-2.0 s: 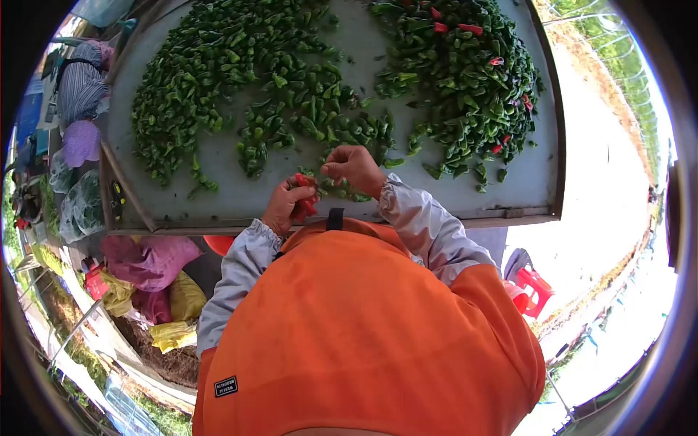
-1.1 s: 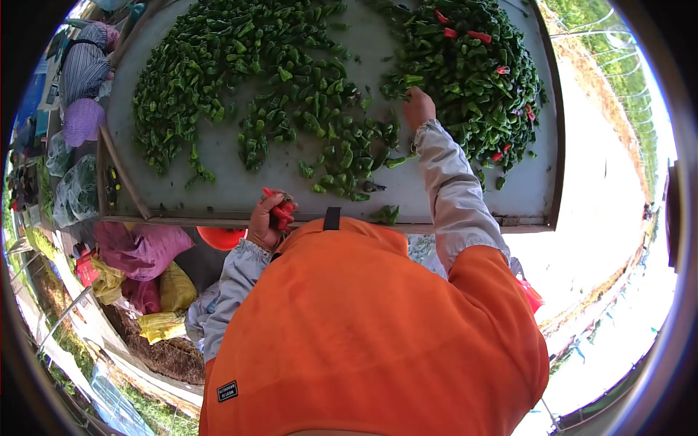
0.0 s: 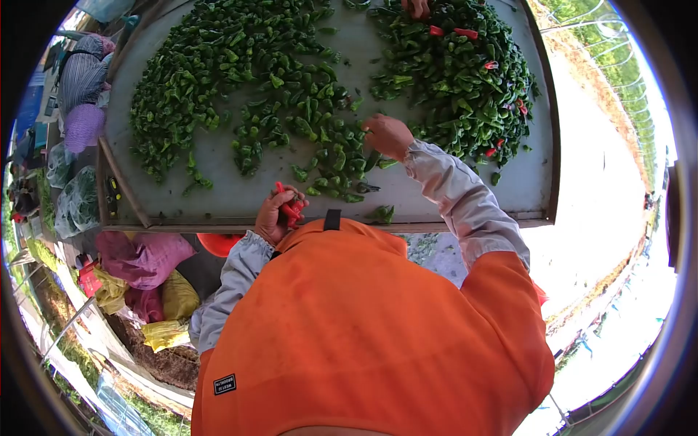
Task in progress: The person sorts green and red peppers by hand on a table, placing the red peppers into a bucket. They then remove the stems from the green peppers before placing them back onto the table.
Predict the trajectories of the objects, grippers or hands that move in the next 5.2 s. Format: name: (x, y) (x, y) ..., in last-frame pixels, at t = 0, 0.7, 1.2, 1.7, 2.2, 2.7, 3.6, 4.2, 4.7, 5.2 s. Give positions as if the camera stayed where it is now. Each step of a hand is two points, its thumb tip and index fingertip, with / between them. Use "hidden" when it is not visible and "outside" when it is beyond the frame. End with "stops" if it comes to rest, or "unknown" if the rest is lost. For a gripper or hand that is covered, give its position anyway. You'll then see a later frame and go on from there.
bunch of red peppers: (290, 205) (291, 208) (273, 232) (228, 256) (201, 267) hidden hidden hidden hidden hidden
left hand: (290, 193)/(294, 189) (291, 201)/(298, 187) (267, 217)/(272, 209) (213, 248)/(219, 240) (187, 262)/(193, 258) (191, 252)/(193, 247) (252, 192)/(243, 187) (322, 175)/(320, 171) (324, 172)/(319, 175) (327, 183)/(324, 178)
right hand: (370, 133)/(366, 130) (301, 208)/(295, 191) (368, 127)/(374, 123) (379, 132)/(380, 137) (371, 209)/(375, 211) (402, 272)/(404, 276) (427, 285)/(429, 287) (421, 275)/(422, 272) (415, 269)/(415, 265) (413, 269)/(414, 267)

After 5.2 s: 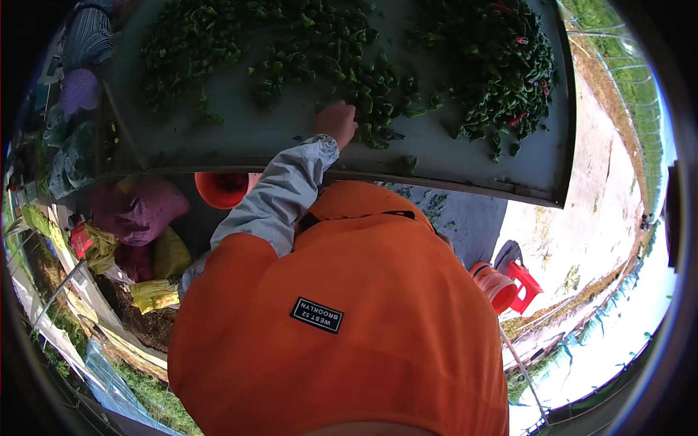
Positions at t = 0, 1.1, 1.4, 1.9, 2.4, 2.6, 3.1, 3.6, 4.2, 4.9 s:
dark green pepper: (394, 136) (394, 136) (394, 136) (394, 136) (395, 127) (391, 134) (209, 192) hidden hidden hidden
left hand: (352, 124)/(349, 118) (406, 148)/(406, 141) (275, 108)/(270, 101) (389, 130)/(387, 125) (398, 142)/(397, 138) (397, 117)/(398, 121) (194, 183)/(200, 181) (354, 99)/(347, 66) (403, 113)/(418, 95) (400, 114)/(415, 96)
right hand: (427, 230)/(428, 228) (435, 235)/(436, 235) (432, 232)/(432, 231) (432, 231)/(431, 228) (425, 242)/(423, 240) (429, 231)/(428, 229) (428, 204)/(427, 202) (427, 214)/(427, 212) (421, 226)/(422, 223) (422, 221)/(423, 219)

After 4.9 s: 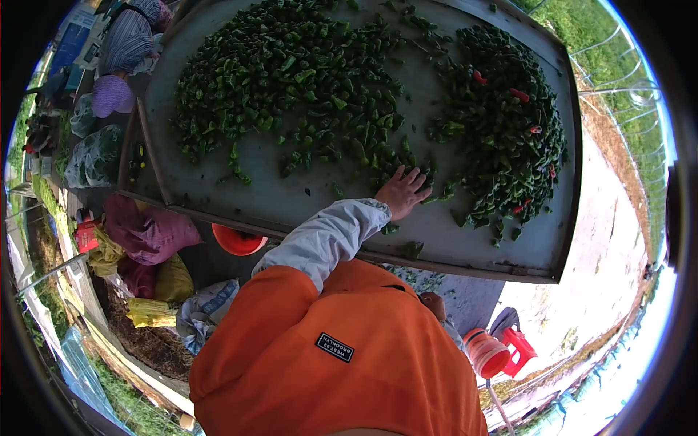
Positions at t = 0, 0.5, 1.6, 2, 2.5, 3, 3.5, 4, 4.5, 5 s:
handful of green peppers: hidden hidden (366, 221) (366, 221) (366, 221) (366, 221) (368, 215) (232, 156) hidden hidden
left hand: (414, 205)/(430, 188) (411, 203)/(425, 186) (391, 192)/(402, 173) (353, 172)/(361, 152) (254, 143)/(246, 127) (358, 223)/(362, 210) (378, 225)/(389, 218) (246, 149)/(238, 139) (393, 210)/(399, 196) (414, 155)/(413, 147)
right hand: (421, 298)/(422, 295) (419, 299)/(420, 297) (423, 297)/(422, 295) (421, 295)/(421, 294) (421, 296)/(420, 293) (420, 293)/(420, 290) (421, 297)/(422, 293) (441, 284)/(440, 283) (462, 278)/(481, 264) (461, 279)/(489, 261)

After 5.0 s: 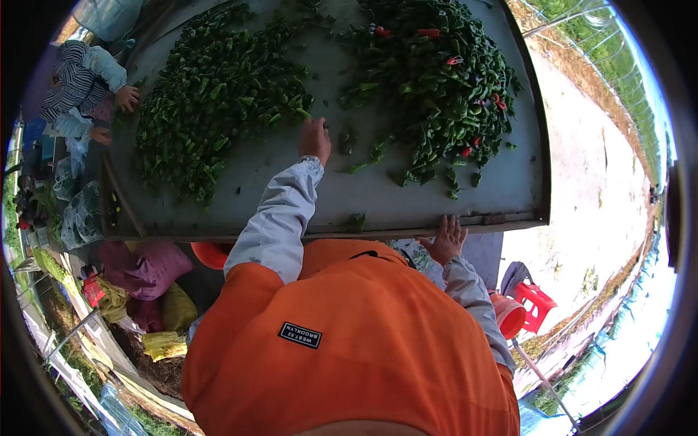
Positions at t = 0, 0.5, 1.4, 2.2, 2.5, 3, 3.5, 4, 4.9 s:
left hand: (327, 128)/(323, 121) (415, 160)/(415, 157) (247, 111)/(245, 95) (409, 68)/(397, 49) (386, 105)/(386, 86) (311, 181)/(313, 154) (314, 146)/(310, 130) (330, 130)/(329, 107) (281, 172)/(280, 165)

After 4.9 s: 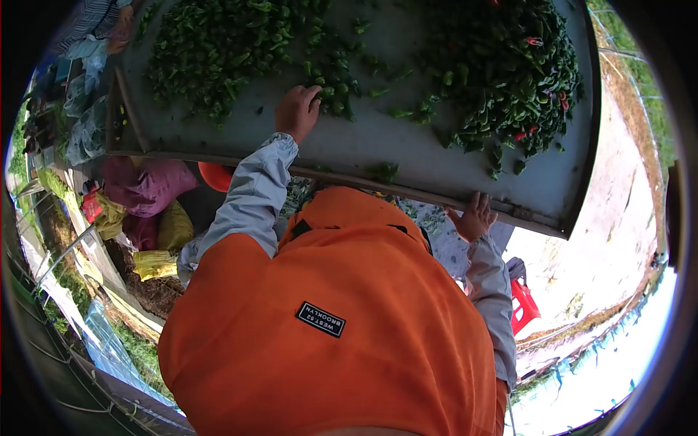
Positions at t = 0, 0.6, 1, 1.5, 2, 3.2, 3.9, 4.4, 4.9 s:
left hand: (315, 98)/(316, 90) (312, 107)/(310, 97) (294, 101)/(293, 90) (323, 75)/(321, 56) (482, 70)/(482, 40) (372, 124)/(379, 100) stops

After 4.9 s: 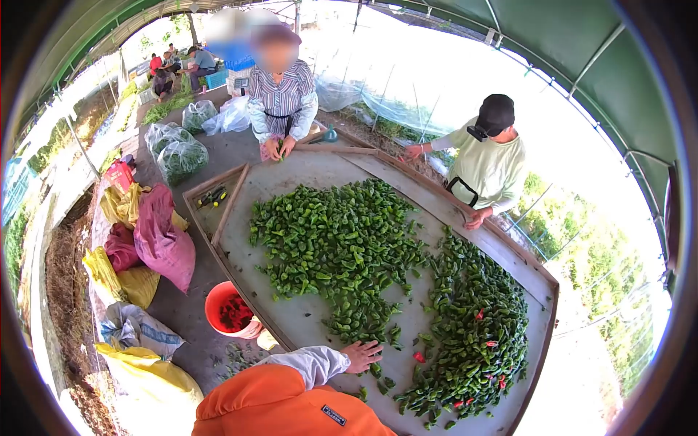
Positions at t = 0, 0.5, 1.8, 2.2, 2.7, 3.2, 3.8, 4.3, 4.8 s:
dark green pepper: hidden hidden hidden hidden hidden (404, 339) (404, 339) (403, 339) outside
right hand: (386, 409)/(416, 406) (386, 412)/(414, 410) outside stops

